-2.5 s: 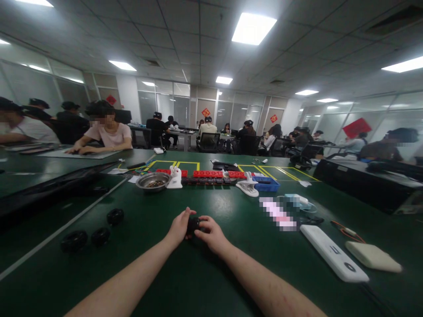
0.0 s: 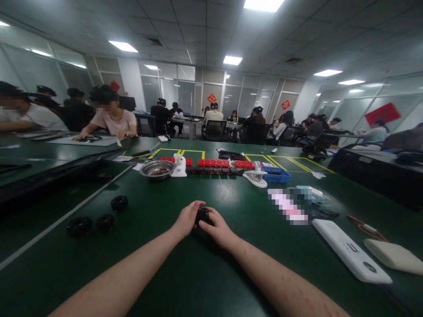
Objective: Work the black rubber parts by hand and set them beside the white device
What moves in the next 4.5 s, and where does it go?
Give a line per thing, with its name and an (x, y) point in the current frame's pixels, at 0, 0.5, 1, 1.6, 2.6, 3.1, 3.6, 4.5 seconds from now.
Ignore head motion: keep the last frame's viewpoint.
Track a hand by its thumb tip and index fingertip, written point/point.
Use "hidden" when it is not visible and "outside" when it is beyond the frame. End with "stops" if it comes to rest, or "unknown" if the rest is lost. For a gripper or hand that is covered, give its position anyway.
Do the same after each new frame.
left hand: (198, 200)/(205, 205) (208, 209)/(207, 208) (202, 203)/(203, 207) (198, 201)/(202, 211) (200, 201)/(202, 211) (207, 210)/(205, 206) stops
right hand: (200, 223)/(197, 218) (207, 211)/(209, 216) (202, 219)/(206, 205) (201, 226)/(201, 209) (203, 225)/(202, 209) (210, 209)/(209, 224) (206, 217)/(204, 209) (204, 215)/(207, 208)

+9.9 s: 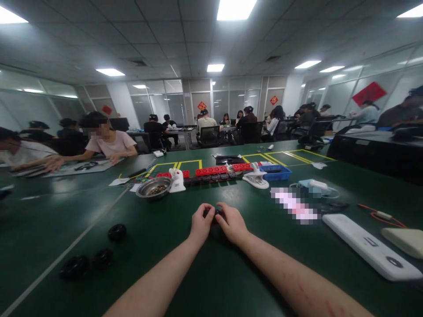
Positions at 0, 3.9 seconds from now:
left hand: (213, 208)/(213, 210) (212, 207)/(209, 202)

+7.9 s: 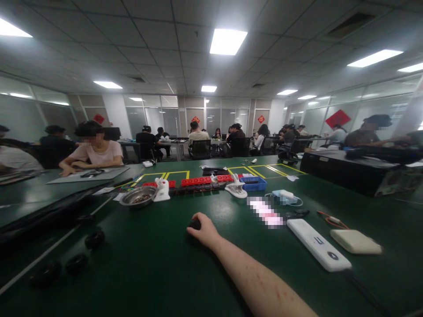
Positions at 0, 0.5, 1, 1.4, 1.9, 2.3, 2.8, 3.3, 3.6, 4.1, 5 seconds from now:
black rubber ring part: (195, 225) (196, 224) (198, 219) (200, 215) (194, 216) stops
right hand: (189, 229)/(193, 220) (189, 227)/(194, 215) (191, 221)/(196, 212) (207, 206)/(202, 209) (194, 218)/(194, 205) (201, 209)/(200, 222) (194, 221)/(193, 206) (199, 213)/(201, 223) (199, 213)/(197, 213) (202, 208)/(200, 218) (200, 210)/(201, 219)

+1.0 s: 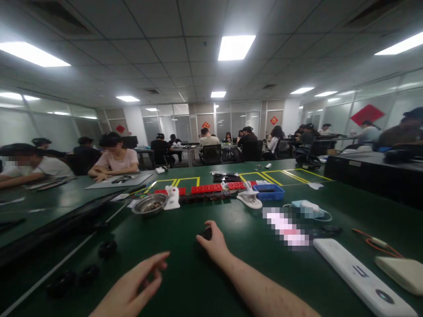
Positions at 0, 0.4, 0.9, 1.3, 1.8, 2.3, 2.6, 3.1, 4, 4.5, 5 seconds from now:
left hand: (160, 275)/(167, 255) (210, 227)/(210, 227) (205, 222)/(208, 225) (206, 227)/(204, 223) (202, 220)/(203, 224) (205, 226)/(203, 227) (204, 223)/(204, 227) (206, 226)/(205, 227) (206, 226)/(204, 225) (202, 220)/(202, 223) (205, 226)/(203, 222)
right hand: (199, 237)/(204, 225) (217, 220)/(212, 222) (202, 233)/(203, 218) (210, 223)/(209, 237) (203, 236)/(202, 220) (208, 227)/(211, 238) (208, 227)/(206, 227) (212, 222)/(210, 232) (210, 224)/(210, 233) (205, 230)/(206, 220) (207, 226)/(210, 236)

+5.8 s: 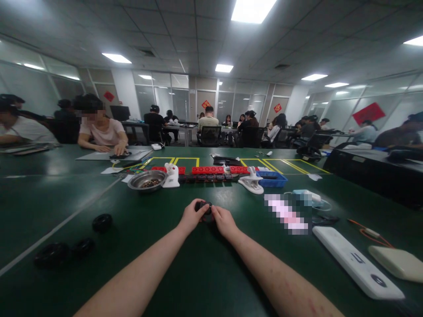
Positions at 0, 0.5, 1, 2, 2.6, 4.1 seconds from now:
right hand: (212, 206)/(211, 218) (207, 220)/(207, 214) (211, 209)/(211, 220) (207, 215)/(209, 217) (211, 209)/(212, 220) (213, 208)/(213, 216)

